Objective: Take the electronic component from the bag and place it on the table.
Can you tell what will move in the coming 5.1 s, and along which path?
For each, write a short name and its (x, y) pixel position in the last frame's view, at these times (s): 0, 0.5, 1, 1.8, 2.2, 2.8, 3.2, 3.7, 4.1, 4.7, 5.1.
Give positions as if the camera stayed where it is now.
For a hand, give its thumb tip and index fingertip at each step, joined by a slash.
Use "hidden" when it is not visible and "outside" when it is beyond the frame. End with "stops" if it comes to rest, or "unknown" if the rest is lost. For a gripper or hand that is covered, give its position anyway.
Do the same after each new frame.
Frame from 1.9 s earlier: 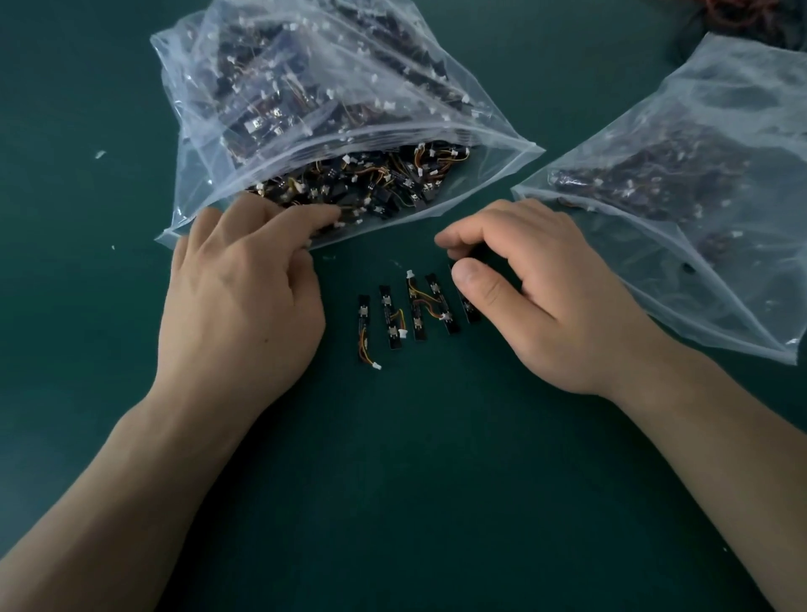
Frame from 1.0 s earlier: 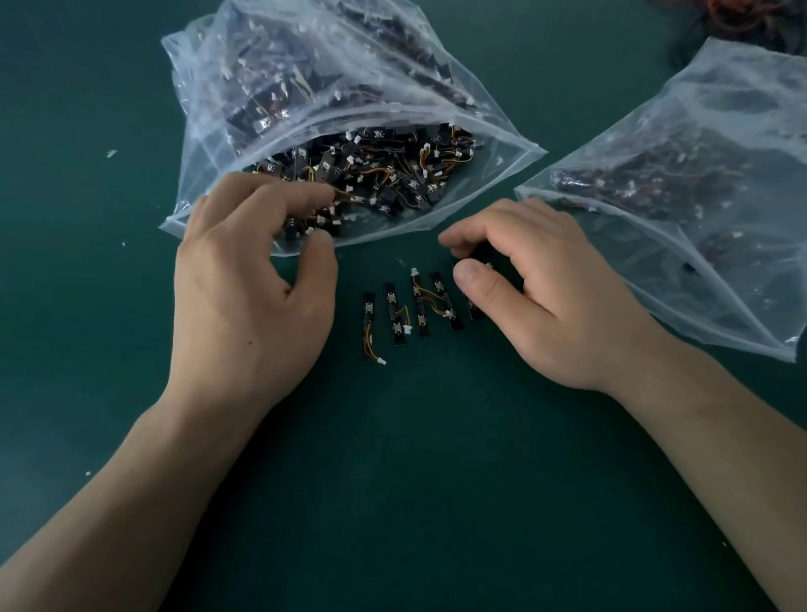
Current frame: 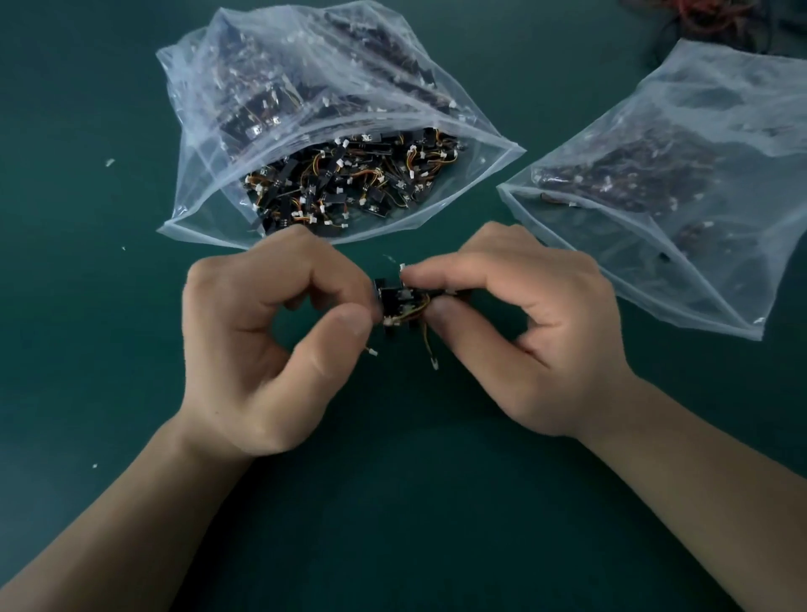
black circuit strip with orange wires: (406, 300) (420, 407) (432, 400) (432, 400) (432, 400) (433, 398) (425, 398) (445, 402) (447, 397) (447, 375) (449, 371)
black circuit strip with orange wires: (435, 294) (441, 384) (482, 357) (476, 359) (480, 369) (500, 356) (507, 365) (507, 367) (507, 367) (506, 363) (501, 361)
left hand: (349, 289)/(359, 318) (343, 269)/(358, 320) (340, 262)/(351, 310) (343, 260)/(357, 306) unknown
right hand: (437, 297)/(415, 280) (431, 388)/(436, 388) (483, 386)/(508, 377) (500, 379)/(470, 346) (495, 371)/(511, 376) (500, 348)/(546, 361) (508, 336)/(559, 353) (544, 297)/(550, 326) (556, 387)/(502, 331) (512, 381)/(500, 333) (498, 367)/(527, 346)

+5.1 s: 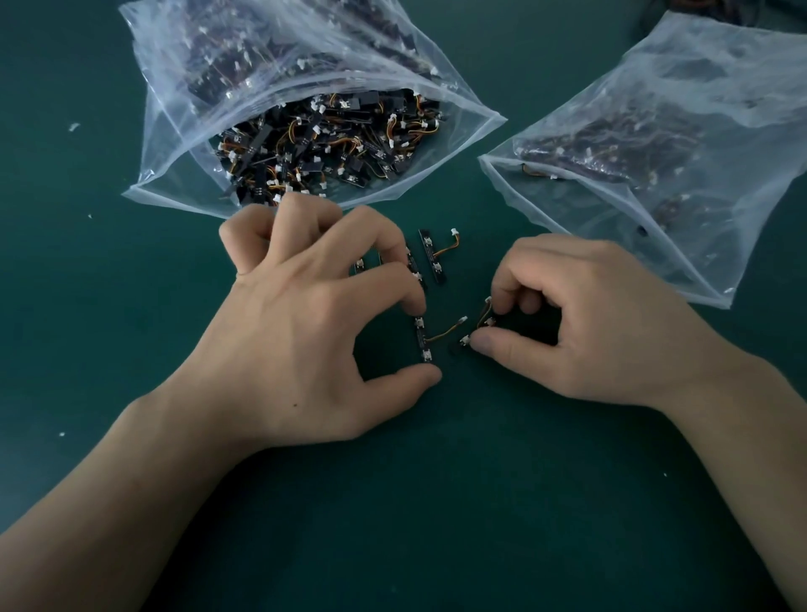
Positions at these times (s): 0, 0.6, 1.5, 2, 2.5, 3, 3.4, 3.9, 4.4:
black circuit strip with orange wires: (424, 339) (430, 344) (431, 350) (430, 331) (429, 330) (428, 329) (429, 330) stops
black circuit strip with orange wires: (477, 331) (472, 328) (484, 344) (466, 315) stops
left hand: (438, 367)/(410, 318) (433, 361)/(423, 332) (430, 371)/(425, 336) (439, 347)/(418, 319) (438, 345)/(415, 316) (439, 343)/(414, 314) (440, 345)/(416, 314) (449, 341)/(420, 313) (448, 343)/(422, 311)
right hand: (473, 336)/(503, 316) (478, 327)/(478, 301) (500, 359)/(473, 318) (474, 335)/(468, 298) (470, 339)/(465, 305) (467, 340)/(460, 301) (468, 342)/(462, 302) (468, 342)/(458, 288) (467, 342)/(459, 294)

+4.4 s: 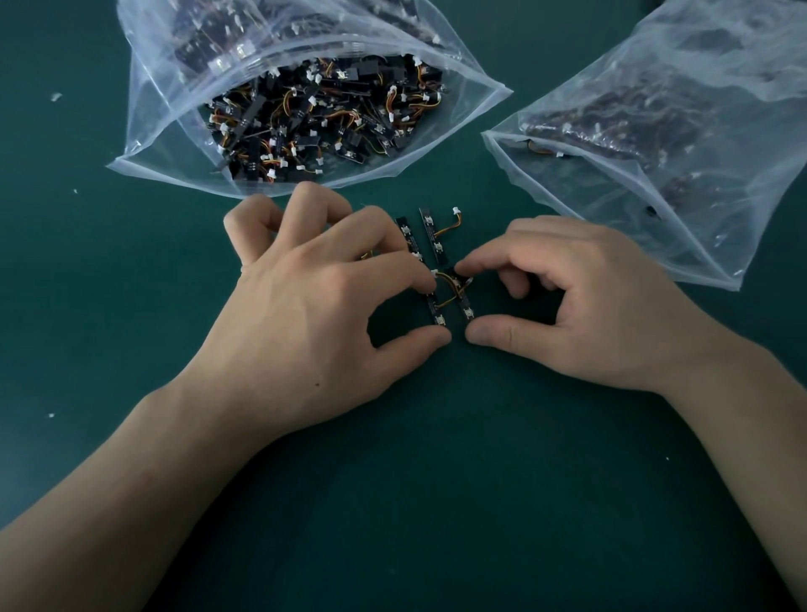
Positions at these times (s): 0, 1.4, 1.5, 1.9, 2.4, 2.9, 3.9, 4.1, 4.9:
left hand: (448, 324)/(422, 291) (294, 162)/(295, 158) (295, 163)/(285, 152) (281, 140)/(271, 107) (235, 157)/(247, 104) (241, 179)/(268, 129) (197, 121)/(208, 73) (195, 120)/(196, 68) (208, 115)/(235, 103)
right hand: (468, 323)/(459, 274) (475, 307)/(460, 258) (475, 304)/(461, 257) (473, 298)/(460, 255) (474, 300)/(461, 255) (475, 296)/(462, 256) stops

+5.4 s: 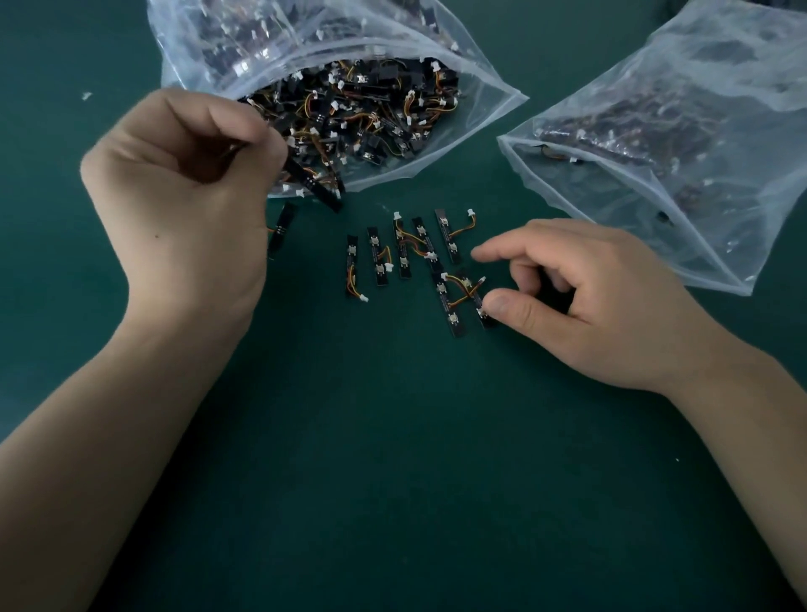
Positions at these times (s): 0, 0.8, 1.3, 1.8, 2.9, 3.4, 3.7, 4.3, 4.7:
black circuit strip with orange wires: hidden (417, 297) (356, 406) stops
black circuit strip with orange wires: hidden hidden (450, 382) (466, 411) (441, 399) (449, 395) (437, 380) (432, 363) (424, 329)
black circuit strip with orange wires: hidden (389, 214) (364, 218) (344, 222) (293, 153) (304, 164) stops
left hand: (271, 124)/(259, 119) (415, 245)/(406, 205) unknown
right hand: (489, 290)/(476, 260) (467, 279)/(462, 242) (471, 354)/(455, 364) (477, 325)/(456, 341) (463, 384)/(482, 384) (464, 397)/(481, 393) (428, 386)/(484, 387) (450, 374)/(438, 348) (439, 343)/(434, 329)

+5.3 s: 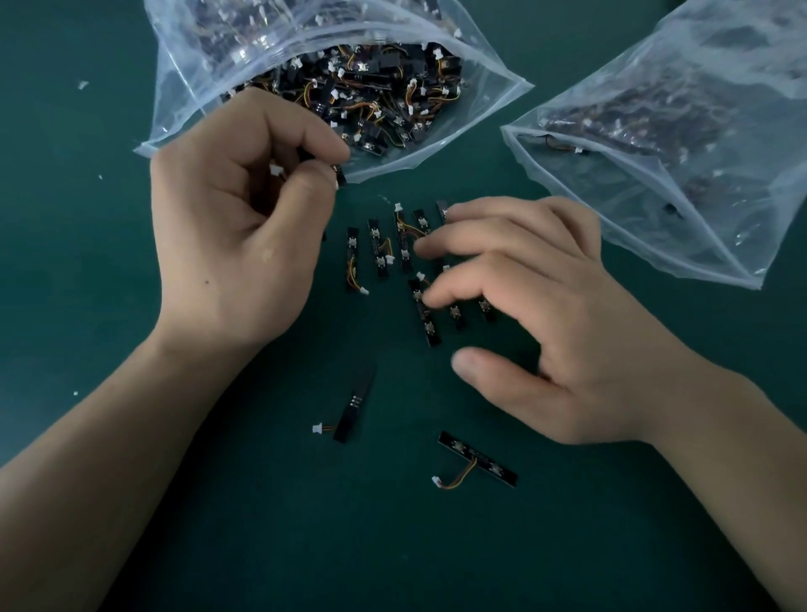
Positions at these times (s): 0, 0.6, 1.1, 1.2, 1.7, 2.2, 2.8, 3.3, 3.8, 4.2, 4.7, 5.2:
black circuit strip with orange wires: (479, 459) (474, 451) (463, 386) (462, 382) (442, 389) (439, 395) (444, 391) (441, 390) (425, 382) (394, 348) (402, 326) (402, 323)
left hand: (308, 174)/(333, 166) (303, 174)/(332, 166) (306, 177)/(335, 165) (306, 177)/(335, 165) (307, 178)/(336, 169) (302, 175)/(333, 171) (303, 176)/(332, 167) (301, 170)/(331, 163) (303, 169)/(330, 166) (305, 171)/(334, 163) (304, 174)/(337, 168) (364, 197)/(363, 197)
right hand: (457, 345)/(434, 309) (438, 489)/(515, 414) (446, 382)/(477, 389) (445, 375)/(476, 382) (430, 392)/(467, 408) (426, 411)/(447, 398) (462, 393)/(457, 378) (477, 398)/(467, 418) (466, 382)/(444, 393) (417, 372)/(417, 373) (407, 359)/(411, 357) (409, 355)/(411, 357)

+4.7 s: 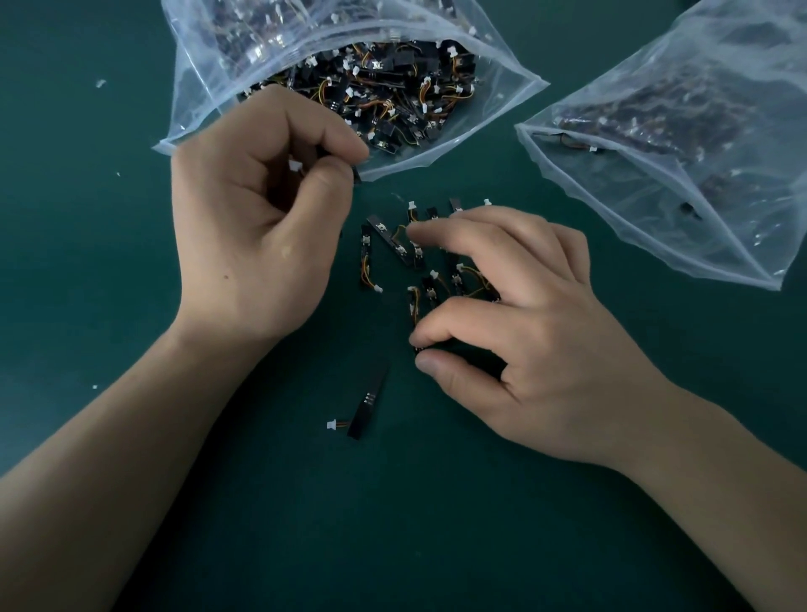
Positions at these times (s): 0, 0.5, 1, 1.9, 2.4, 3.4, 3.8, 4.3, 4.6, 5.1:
black circuit strip with orange wires: (323, 154) hidden hidden hidden hidden hidden hidden (355, 176) (405, 225) (482, 300)
left hand: (321, 171)/(354, 164) (379, 194)/(378, 194) (381, 206)/(382, 202) (384, 203)/(387, 200) (384, 203)/(388, 200) (386, 203)/(389, 199) (386, 205)/(390, 202) (305, 167)/(369, 141) unknown
right hand: (421, 356)/(425, 354) (423, 352)/(425, 354) (423, 352)/(425, 354) (420, 343)/(422, 345) (422, 338)/(421, 341) (448, 315)/(449, 330) (455, 307)/(452, 321) (466, 297)/(461, 308) (463, 296)/(461, 237) (465, 293)/(468, 298)

